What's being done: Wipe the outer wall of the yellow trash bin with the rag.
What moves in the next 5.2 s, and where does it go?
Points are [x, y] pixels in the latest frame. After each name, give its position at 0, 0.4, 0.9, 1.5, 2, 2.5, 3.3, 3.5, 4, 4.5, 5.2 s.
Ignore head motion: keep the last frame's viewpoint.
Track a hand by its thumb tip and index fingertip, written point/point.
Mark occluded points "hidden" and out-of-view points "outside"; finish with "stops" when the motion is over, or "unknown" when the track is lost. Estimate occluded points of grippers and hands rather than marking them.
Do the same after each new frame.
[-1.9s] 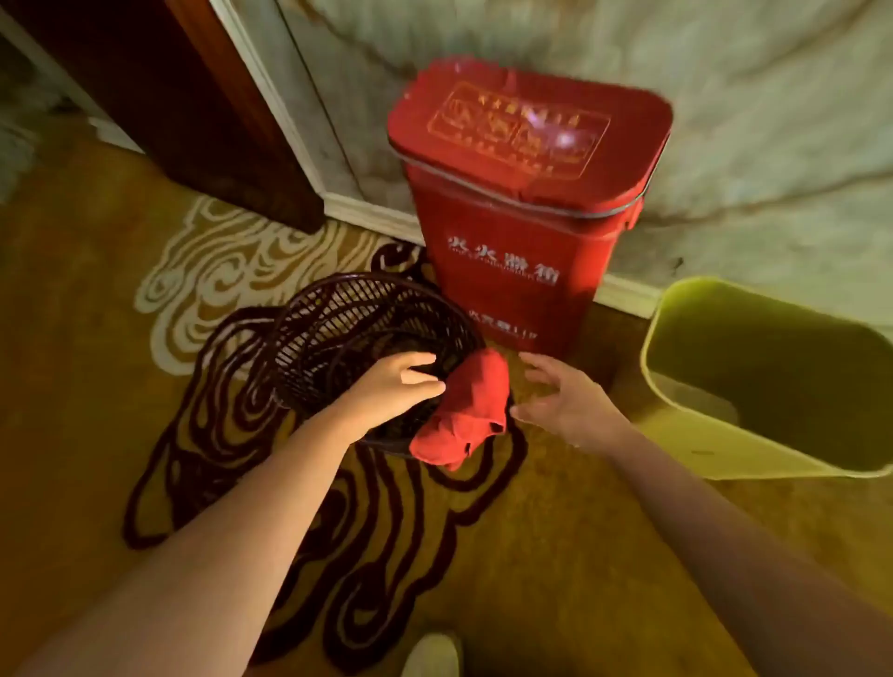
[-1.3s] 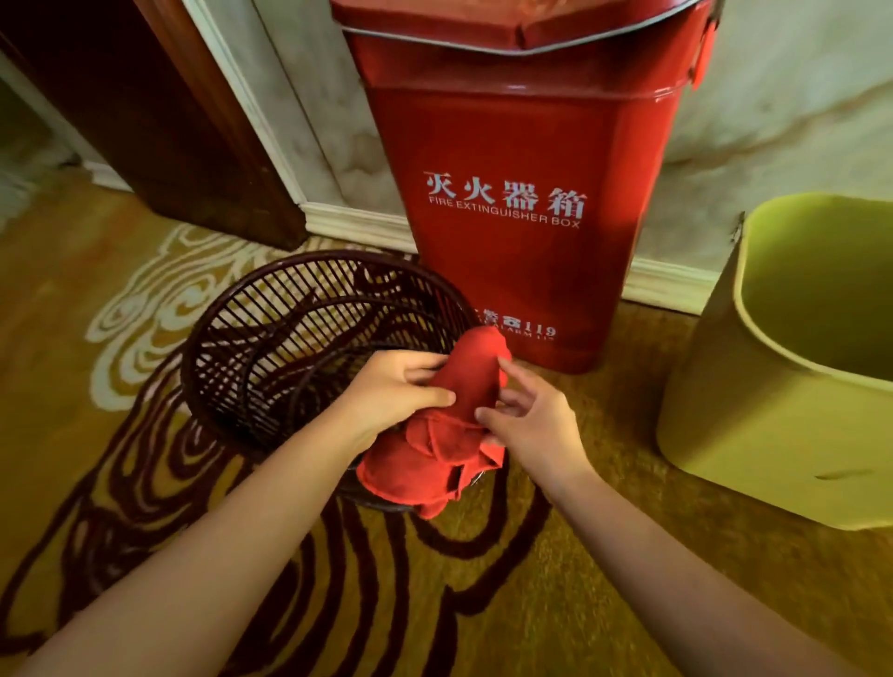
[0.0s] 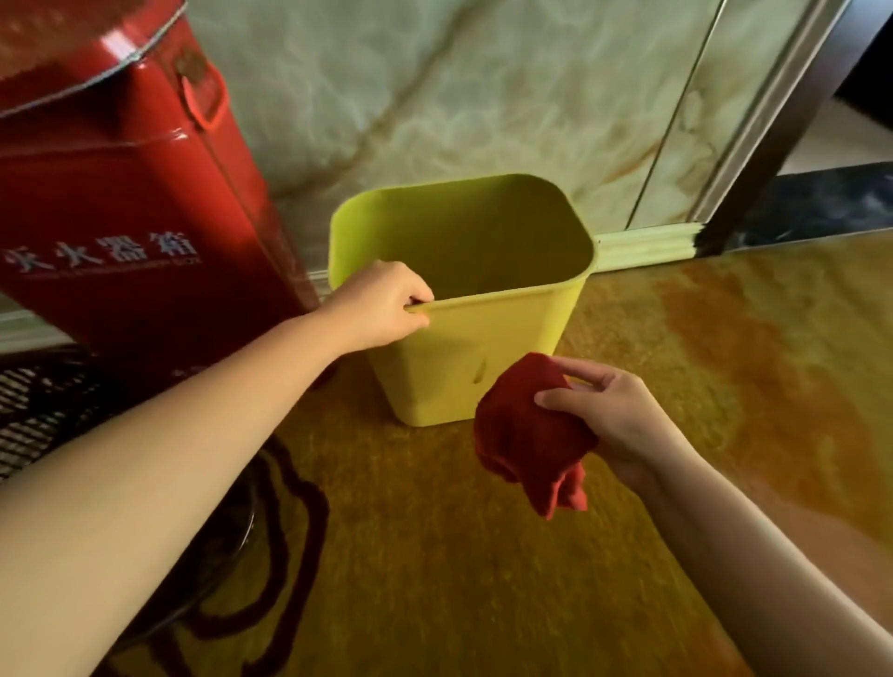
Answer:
red rag: [530, 430] [622, 347] [578, 255] [519, 375] [557, 320] [586, 327] [566, 290] [518, 308] [553, 324] [579, 295] [524, 311]
yellow trash bin: [460, 293] [504, 378] [464, 390] [438, 366] [470, 356] [472, 363] [441, 340] [444, 341] [447, 327] [456, 328] [402, 378]
left hand: [428, 317]/[415, 324] [449, 322]/[452, 306] [363, 341]/[387, 306] [334, 343]/[357, 308] [412, 298]/[451, 269] [385, 351]/[396, 298] [457, 232]/[479, 214] [374, 290]/[406, 228] [411, 249]/[432, 200] [458, 251]/[466, 188] [390, 291]/[427, 229]
right hand: [534, 398]/[531, 360] [627, 320]/[657, 267] [544, 283]/[543, 232] [413, 417]/[409, 356] [475, 306]/[487, 250] [511, 293]/[527, 255] [510, 278]/[518, 215] [484, 309]/[497, 244] [485, 327]/[500, 270] [552, 254]/[543, 228] [478, 318]/[491, 259]

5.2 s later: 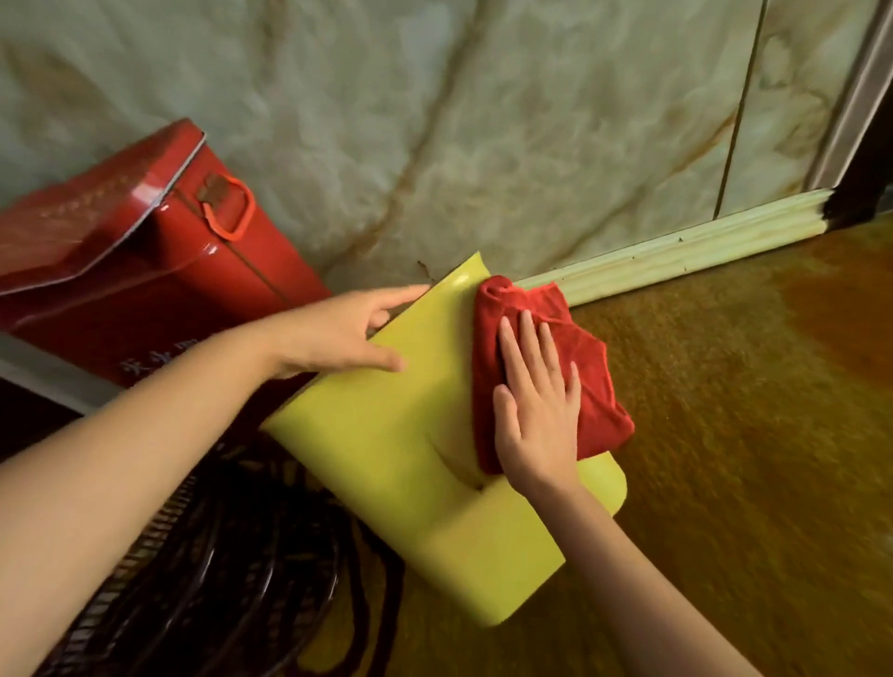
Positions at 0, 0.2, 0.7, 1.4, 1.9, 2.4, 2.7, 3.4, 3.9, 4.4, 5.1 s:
red rag: [551, 370] [521, 381] [500, 416] [540, 398] [530, 400] [613, 320] [628, 321] [628, 359] [651, 359] [646, 338] [580, 366]
yellow trash bin: [446, 440] [445, 435] [449, 425] [446, 432] [467, 404] [537, 381] [526, 350] [516, 319] [534, 306] [519, 302] [478, 319]
left hand: [402, 366]/[436, 293] [336, 402]/[376, 334] [356, 382]/[402, 317] [301, 434]/[298, 436] [345, 389]/[379, 314] [528, 261]/[538, 244] [454, 301]/[459, 292] [492, 277]/[506, 268] [531, 276]/[544, 260] [513, 283]/[501, 299] [536, 308]/[536, 255]
right hand: [501, 382]/[509, 313] [486, 393]/[505, 326] [434, 471]/[429, 414] [488, 405]/[493, 351] [465, 425]/[481, 355] [588, 318]/[612, 247] [552, 331]/[581, 264] [546, 341]/[572, 275] [585, 336]/[602, 272] [611, 302]/[629, 244] [577, 339]/[616, 273]

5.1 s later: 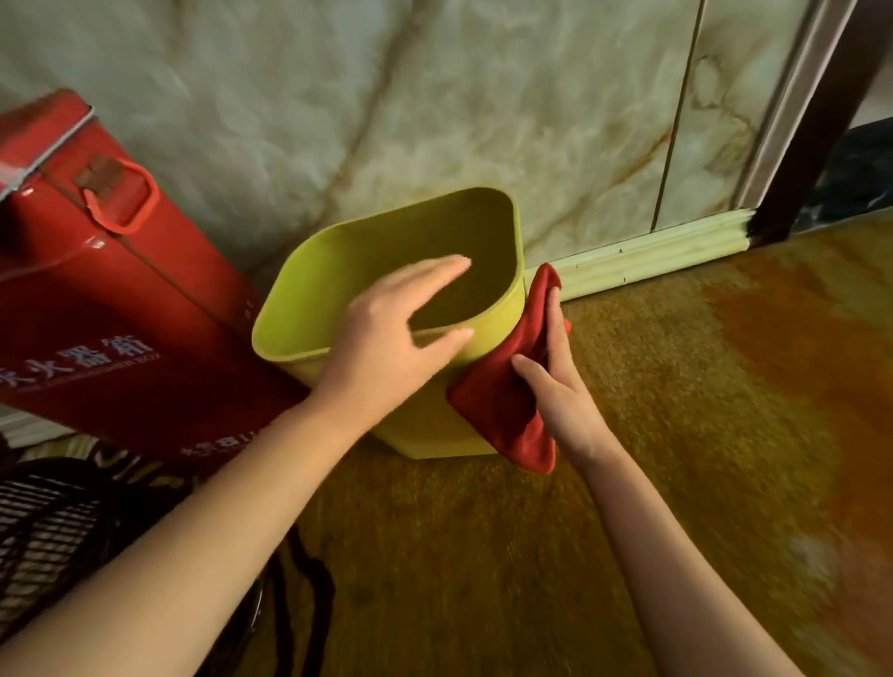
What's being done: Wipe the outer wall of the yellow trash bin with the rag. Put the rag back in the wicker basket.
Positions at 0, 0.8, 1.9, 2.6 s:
red rag: [513, 380] [518, 454] outside [142, 569]
left hand: [463, 321]/[464, 265] [477, 435]/[477, 424] outside [46, 539]/[51, 530]
right hand: [510, 352]/[551, 285] [524, 419]/[560, 356] [40, 520]/outside [141, 460]/[130, 447]

